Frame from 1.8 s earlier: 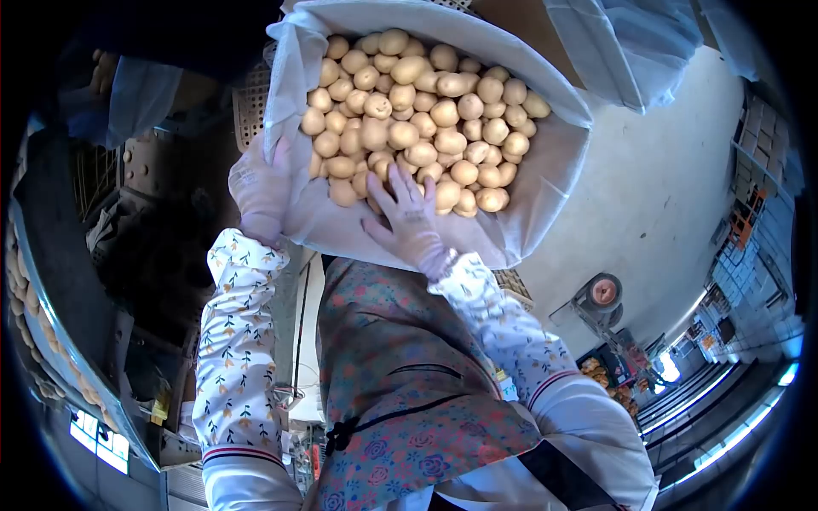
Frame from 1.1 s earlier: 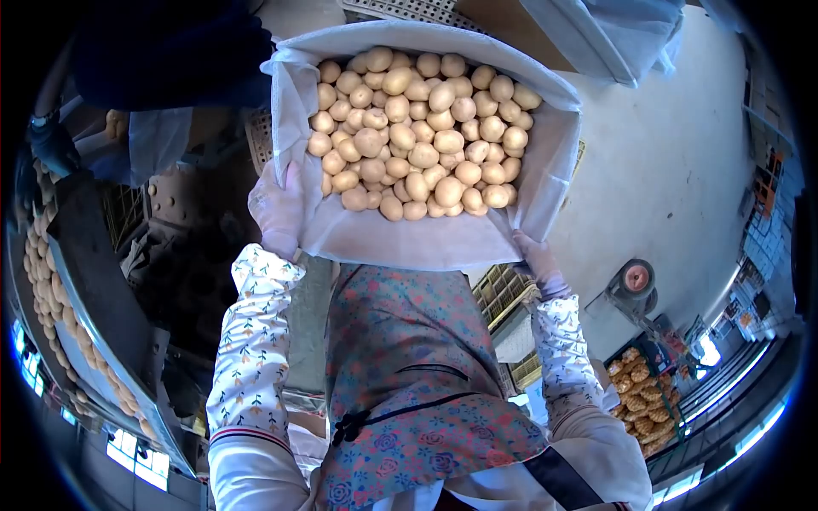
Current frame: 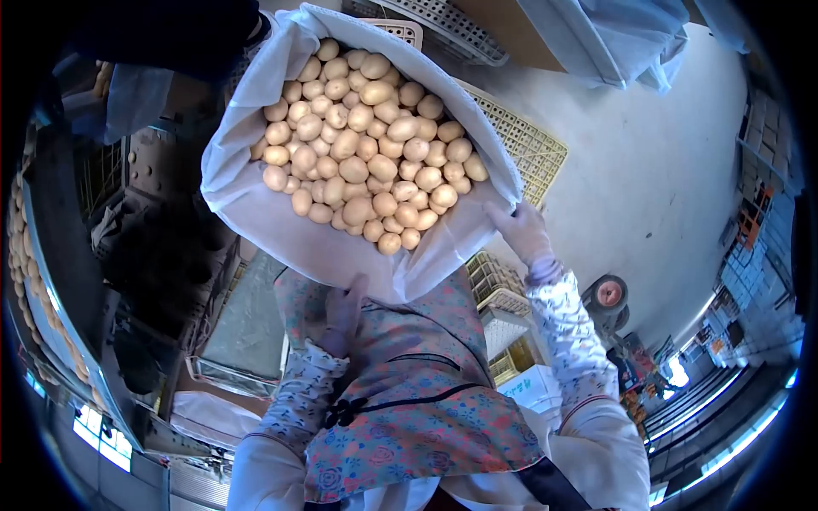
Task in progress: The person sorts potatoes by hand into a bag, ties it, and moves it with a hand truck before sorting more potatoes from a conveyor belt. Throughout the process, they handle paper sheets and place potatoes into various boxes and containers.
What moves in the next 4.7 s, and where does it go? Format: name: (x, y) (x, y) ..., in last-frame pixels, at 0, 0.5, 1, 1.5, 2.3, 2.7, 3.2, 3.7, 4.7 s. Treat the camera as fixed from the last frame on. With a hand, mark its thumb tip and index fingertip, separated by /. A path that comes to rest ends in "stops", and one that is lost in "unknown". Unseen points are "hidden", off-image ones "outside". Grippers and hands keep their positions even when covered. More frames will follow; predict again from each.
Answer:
cardboard box of potatoes lined with a white bag: (364, 153) (343, 156) (349, 138) (355, 147) (350, 144) (335, 133) (338, 134) (329, 132) (339, 133)
left hand: (361, 281)/(355, 275) (379, 275)/(380, 278) (390, 267)/(393, 276) (395, 268)/(400, 274) (282, 235)/(284, 254) (231, 129)/(212, 133) stops
right hand: (490, 208)/(501, 205) (471, 199)/(471, 208) (490, 180)/(491, 191) (492, 189)/(491, 200) (494, 191)/(494, 190) (340, 188)/(344, 151) (333, 138)/(341, 113) (277, 152)/(269, 111) (389, 239)/(392, 227)

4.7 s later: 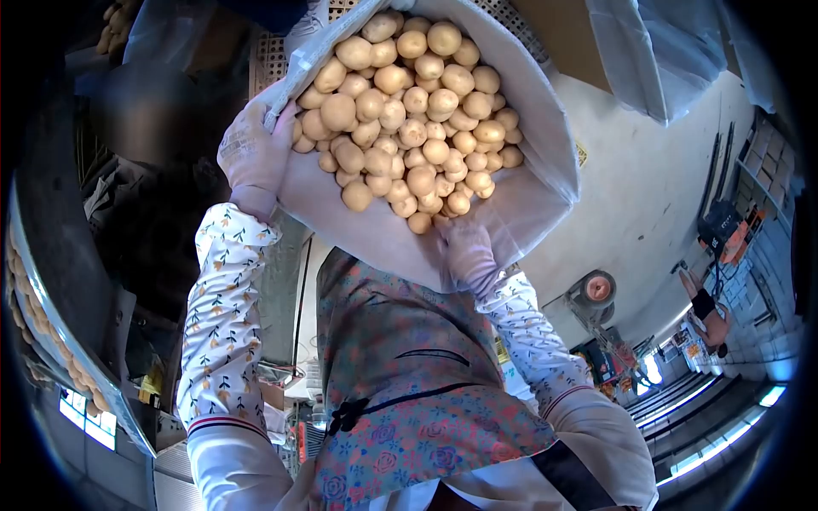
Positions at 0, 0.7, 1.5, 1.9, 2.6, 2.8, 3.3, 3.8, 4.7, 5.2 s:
cardboard box of potatoes lined with a white bag: (419, 134) (414, 124) (423, 139) (405, 144) (420, 146) (418, 141) (408, 133) (415, 127) (415, 136) (406, 140)
round yellow potato: hidden hidden (429, 251) (441, 262) (392, 289) (382, 281) (350, 238) (375, 220) hidden hidden
left hand: (293, 108)/(268, 109) (297, 106)/(273, 104) (295, 107)/(277, 97) (287, 107)/(274, 91) (292, 109)/(274, 97) (291, 111)/(271, 105) (293, 116)/(274, 115) (292, 113)/(275, 108) stops
right hand: (438, 242)/(442, 231) (396, 166)/(397, 136) (419, 237)/(421, 236) (432, 254)/(424, 246) (385, 325)/(370, 247) (368, 301)/(359, 256) (353, 260)/(341, 204) (368, 215)/(376, 210) (432, 112)/(444, 70) (450, 120)/(457, 86)

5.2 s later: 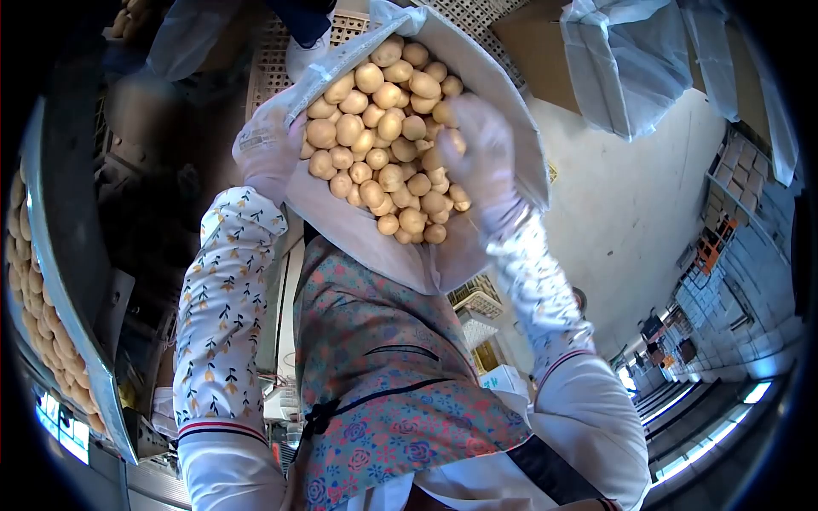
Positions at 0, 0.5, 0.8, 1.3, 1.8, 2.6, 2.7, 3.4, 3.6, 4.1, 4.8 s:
cardboard box of potatoes lined with a white bag: (403, 147) (387, 142) (376, 142) (415, 189) (444, 181) (434, 160) (437, 157) (434, 173) (440, 168) (434, 161) (442, 166)
left hand: (306, 113)/(286, 110) (306, 118)/(289, 117) (282, 165)/(258, 159) (312, 224)/(301, 206) (327, 153)/(310, 157) (365, 106)/(338, 102) (367, 106)/(341, 102) (359, 118)/(331, 108) (361, 114)/(334, 105) (357, 117)/(333, 109) (355, 116)/(329, 111)
right hand: (445, 130)/(453, 103) (399, 21)/(421, 18) (404, 23)/(428, 20) (484, 108)/(479, 95) (485, 51)/(497, 44) (487, 51)/(500, 46) (489, 52)/(503, 46) (460, 140)/(482, 107) (435, 158)/(453, 134) (360, 159)/(357, 148) (406, 194)/(386, 161)

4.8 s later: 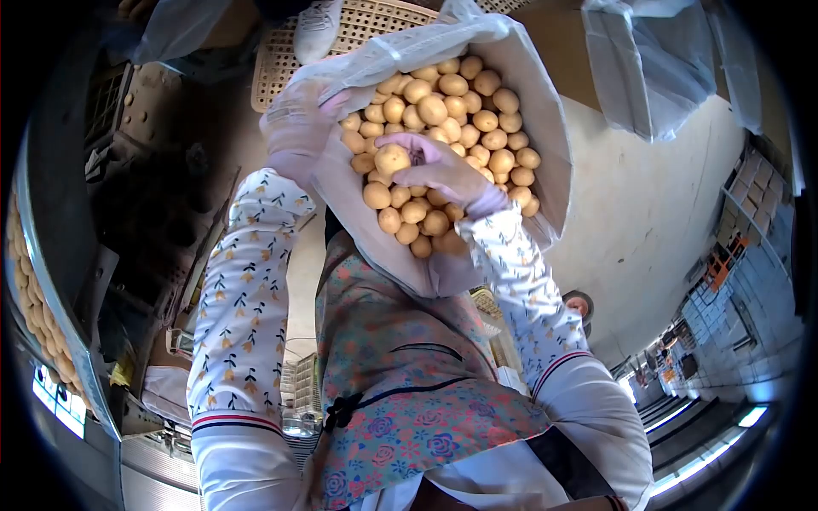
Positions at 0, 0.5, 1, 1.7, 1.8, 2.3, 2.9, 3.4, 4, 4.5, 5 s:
cardboard box of potatoes lined with a white bag: (441, 151) (461, 163) (419, 124) (448, 170) (448, 167) (461, 152) (455, 158) (451, 158) (452, 155) (457, 157) (456, 161)
round yellow potato: (391, 160) (501, 272) (480, 360) hidden hidden hidden hidden hidden hidden hidden hidden
left hand: (348, 95)/(323, 90) (344, 94)/(313, 82) (322, 60)/(294, 55) (328, 105)/(316, 93) (323, 101)/(308, 86) (332, 111)/(325, 88) (331, 114)/(321, 91) (338, 110)/(326, 90) stops
right hand: (397, 178)/(379, 142) (488, 299)/(501, 249) (490, 361)/(490, 357) (468, 305)/(487, 287) (453, 271)/(472, 250) (380, 160)/(400, 133) (442, 159)/(446, 142) (494, 112)/(511, 113) (372, 169)/(379, 149) (337, 165)/(353, 136) (401, 160)/(442, 142)

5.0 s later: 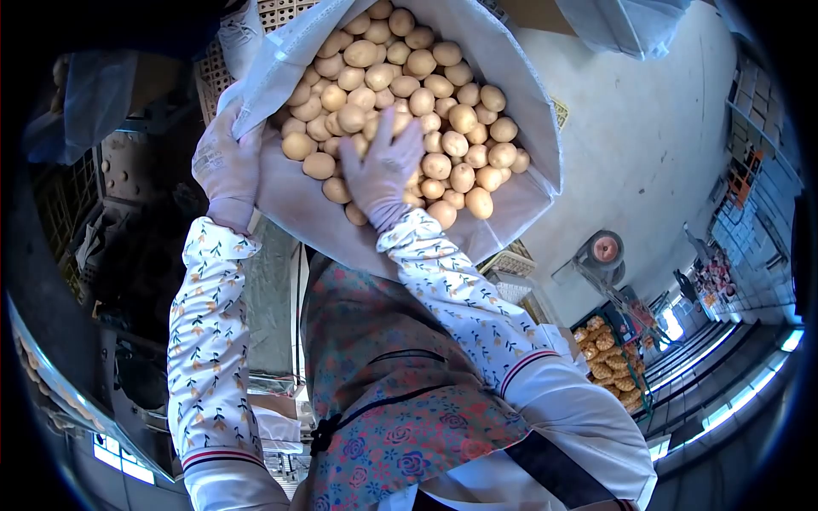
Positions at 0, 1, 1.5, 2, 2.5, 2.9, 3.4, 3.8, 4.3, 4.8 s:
cardboard box of potatoes lined with a white bag: (403, 128) (398, 128) (396, 133) (386, 135) (375, 125) (383, 125) stops
left hand: (257, 117)/(238, 103) (259, 115)/(238, 104) (407, 267)/(395, 253) (394, 282)/(393, 255) (412, 265)/(407, 255) (381, 273)/(373, 255) (244, 92)/(221, 113) stops
right hand: (344, 144)/(383, 111) (395, 222)/(410, 176) (541, 204)/(555, 194) (539, 197)/(530, 200) (530, 191)/(520, 194) (529, 189)/(523, 192) (530, 203)/(525, 209) (356, 197)/(354, 156) (414, 177)/(426, 141) (413, 193)/(428, 153)

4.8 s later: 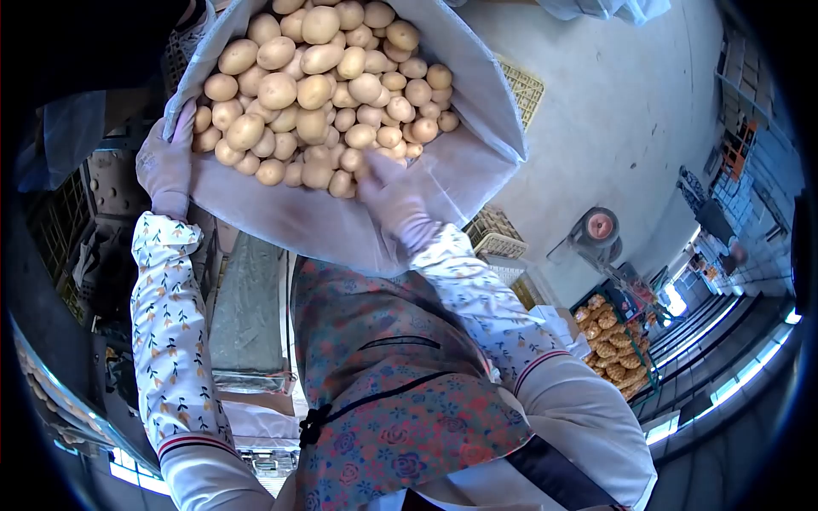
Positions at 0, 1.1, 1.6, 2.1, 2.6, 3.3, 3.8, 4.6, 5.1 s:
cardboard box of potatoes lined with a white bag: (339, 115) (329, 102) stops
large tan potato: hidden (374, 166) (377, 187) (404, 244) (202, 394) hidden hidden hidden hidden
left hand: (191, 104)/(176, 122) (379, 196)/(375, 133) (376, 213)/(341, 133) (426, 260)/(415, 212) (239, 411)/(187, 348) (125, 479)/(109, 486) (123, 483)/(114, 489) (118, 470)/(105, 469) (252, 163)/(224, 118)
right hand: (367, 176)/(381, 135) (377, 160)/(387, 129) (404, 219)/(370, 147) (414, 238)/(398, 167) (162, 410)/(144, 356) unknown

